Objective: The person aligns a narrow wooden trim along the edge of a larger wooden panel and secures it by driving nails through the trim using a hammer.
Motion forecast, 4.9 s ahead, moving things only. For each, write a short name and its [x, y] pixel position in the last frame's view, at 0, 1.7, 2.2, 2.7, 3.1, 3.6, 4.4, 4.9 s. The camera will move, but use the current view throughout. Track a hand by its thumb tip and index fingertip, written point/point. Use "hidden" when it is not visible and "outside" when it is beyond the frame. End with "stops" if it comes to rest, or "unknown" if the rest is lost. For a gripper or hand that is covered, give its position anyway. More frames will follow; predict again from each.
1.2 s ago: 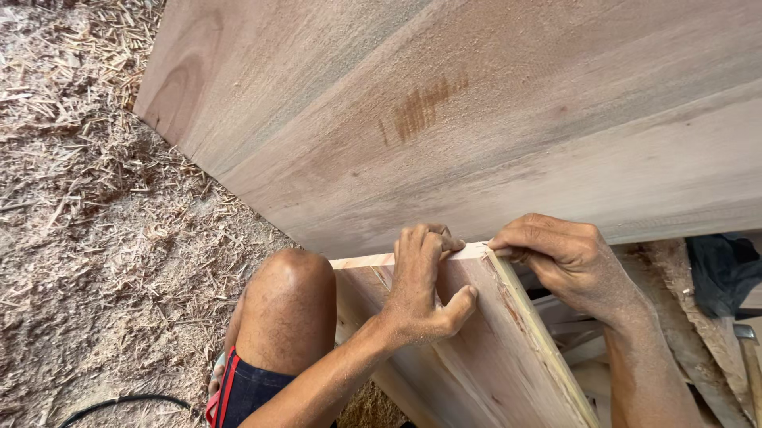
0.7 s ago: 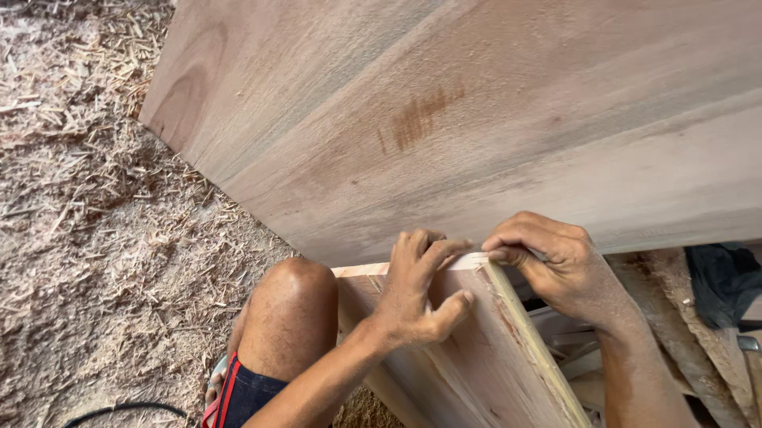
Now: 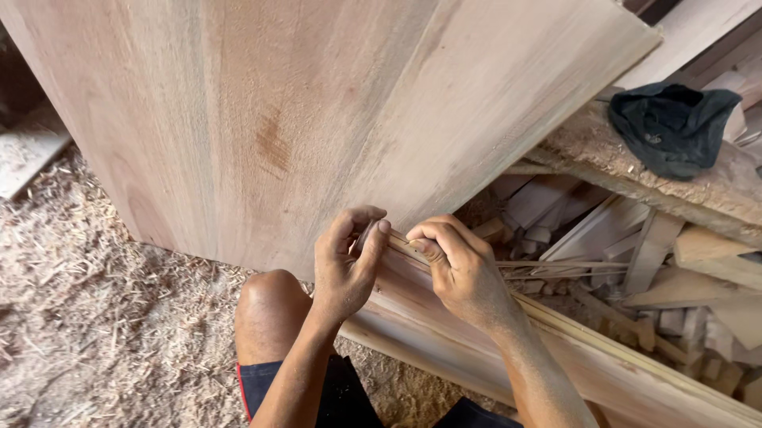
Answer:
hammer with wooden handle: outside outside [724, 229] [679, 261] [453, 279] [431, 264] [425, 268] [449, 265]
narrow wooden trim strip: [560, 323] [637, 328] [619, 357] [615, 361] [613, 353] stops
left hand: [383, 225]/[381, 214] [394, 229]/[395, 229] [402, 256]/[401, 251] [402, 261]/[400, 258] [402, 266]/[402, 256] [399, 269]/[401, 253] [395, 275]/[396, 260] [373, 251]/[376, 226]

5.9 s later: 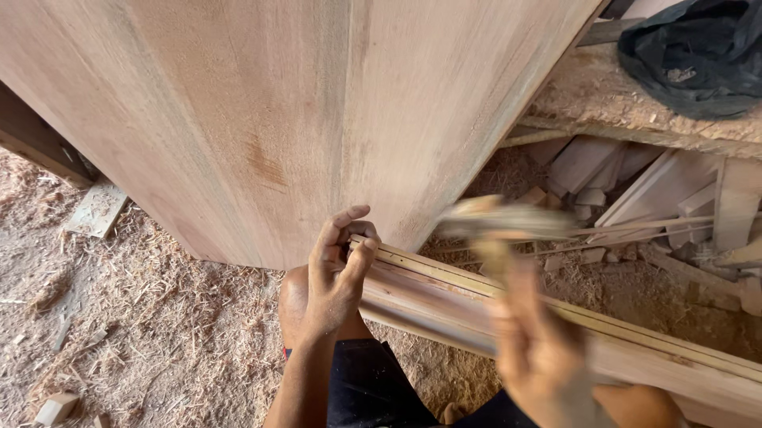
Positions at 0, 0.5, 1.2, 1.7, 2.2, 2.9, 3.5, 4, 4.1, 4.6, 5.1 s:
hammer with wooden handle: [498, 262] [441, 258] [466, 229] [480, 249] outside outside [761, 335] [750, 354] [753, 357] [755, 366] [729, 349]
left hand: [369, 241]/[365, 208] [369, 236]/[364, 209] [370, 233]/[368, 208] [365, 230]/[371, 213] [377, 245]/[377, 250] [715, 163]/[712, 99] [638, 67]/[638, 79] [637, 46]/[636, 56] [658, 41]/[654, 46] [732, 98]/[726, 94] outside
right hand: [482, 311]/[490, 262] [479, 301]/[480, 258] [479, 287]/[476, 237] [511, 296]/[506, 271] [738, 335]/[727, 365] [761, 358]/[749, 375] [751, 353]/[758, 377] [744, 371]/[757, 390] [747, 373]/outside [748, 379]/outside [725, 364]/[746, 384]

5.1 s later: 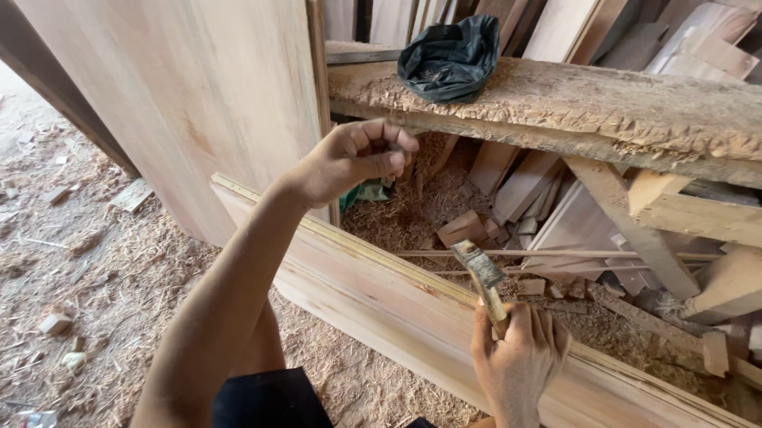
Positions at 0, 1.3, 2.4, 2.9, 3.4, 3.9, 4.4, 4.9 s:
hammer with wooden handle: [489, 291] [492, 310] [482, 318] [485, 318] [480, 326] [479, 339] [473, 342] [469, 340]
left hand: [399, 159]/[407, 154] [414, 133]/[432, 136] [434, 49]/[443, 32] [426, 63]/[432, 65] [425, 61]/[427, 59] [426, 68]/[432, 75] [431, 72]/[432, 83] [426, 44]/[430, 52]
right hand: [485, 305]/[500, 325] [485, 320]/[498, 336] [487, 316]/[494, 326] [492, 316]/[499, 326] [485, 318]/[492, 331] [485, 329]/[493, 348] [477, 325]/[488, 345] [475, 326]/[488, 348]

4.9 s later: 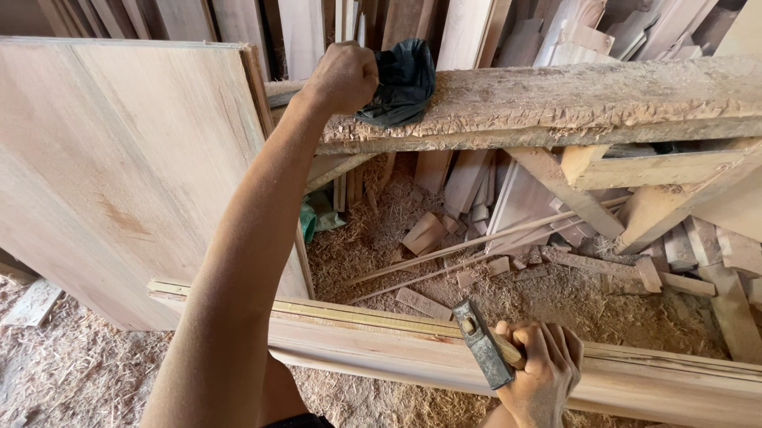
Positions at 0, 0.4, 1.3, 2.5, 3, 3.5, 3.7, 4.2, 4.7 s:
hammer with wooden handle: [494, 346] [495, 342] [524, 320] [487, 331] [471, 332] [424, 313] [411, 309] [413, 318] [418, 307]
small metal nail: hidden hidden [331, 286] [370, 304] stops
left hand: [366, 73]/[370, 81] [380, 165]/[369, 167] [325, 292]/[330, 285] [360, 304]/[364, 305] [362, 307]/[367, 306] [366, 310]/[355, 273] [365, 308]/[353, 273] [357, 301]/[349, 266] [368, 307]/[368, 300]
right hand: [495, 330]/[514, 347] [497, 324]/[513, 341] [505, 320]/[521, 330] [478, 372]/[477, 343] [477, 370]/[481, 347] [444, 361]/[436, 308] [441, 358]/[430, 304] [452, 365]/[436, 312] [442, 351]/[433, 299]

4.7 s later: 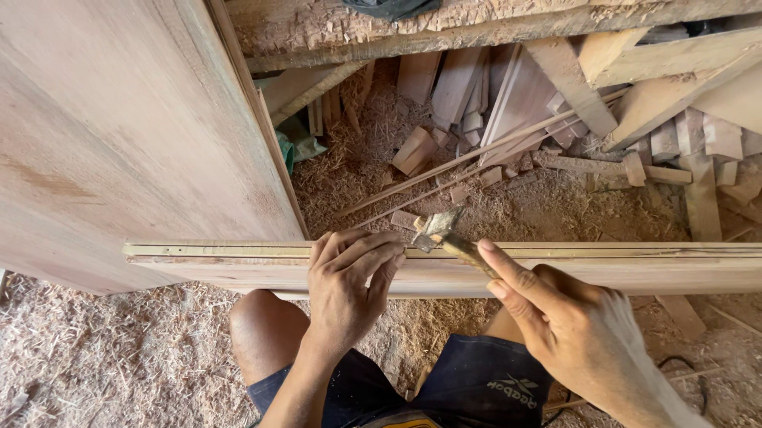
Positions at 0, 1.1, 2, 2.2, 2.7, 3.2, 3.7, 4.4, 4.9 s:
hammer with wooden handle: [462, 250] [441, 249] [429, 265] [462, 266] [660, 203] [692, 223] [687, 216] stops
left hand: [402, 255]/[399, 247] [366, 244]/[370, 202] [365, 254]/[369, 212] [365, 257]/[370, 216] [376, 153]/[380, 162] outside/[386, 11] [373, 46]/[395, 12] [369, 0]/outside outside
right hand: [494, 294]/[481, 240] [483, 285]/[475, 242] [465, 305]/[462, 264] [464, 306]/[461, 262] [648, 232]/[622, 244] [673, 248]/[644, 263] [667, 242]/[639, 262] stops

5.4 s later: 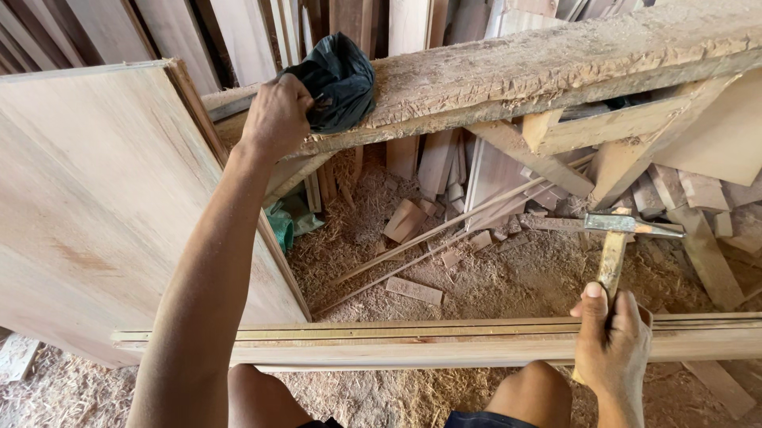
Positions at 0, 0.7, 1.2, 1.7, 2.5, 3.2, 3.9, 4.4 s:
hammer with wooden handle: [612, 262] [611, 260] [643, 276] [747, 333] [660, 333] [641, 318] [637, 323] [668, 316]
small metal nail: hidden hidden [523, 313] [556, 304] [560, 303] [566, 308] stops
left hand: [304, 102]/[303, 109] [411, 196]/[414, 198] [516, 313]/[526, 309] [550, 301]/[557, 299] [557, 302]/[559, 288] [559, 308]/[560, 270] [549, 303]/[555, 260] [540, 309]/[541, 251]
right hand: [591, 290]/[586, 308] [592, 286]/[587, 304] [638, 301]/[615, 307] [741, 369]/[703, 364] [683, 380]/[694, 334] [665, 373]/[671, 320] [666, 384]/[666, 324] [691, 373]/[705, 321]

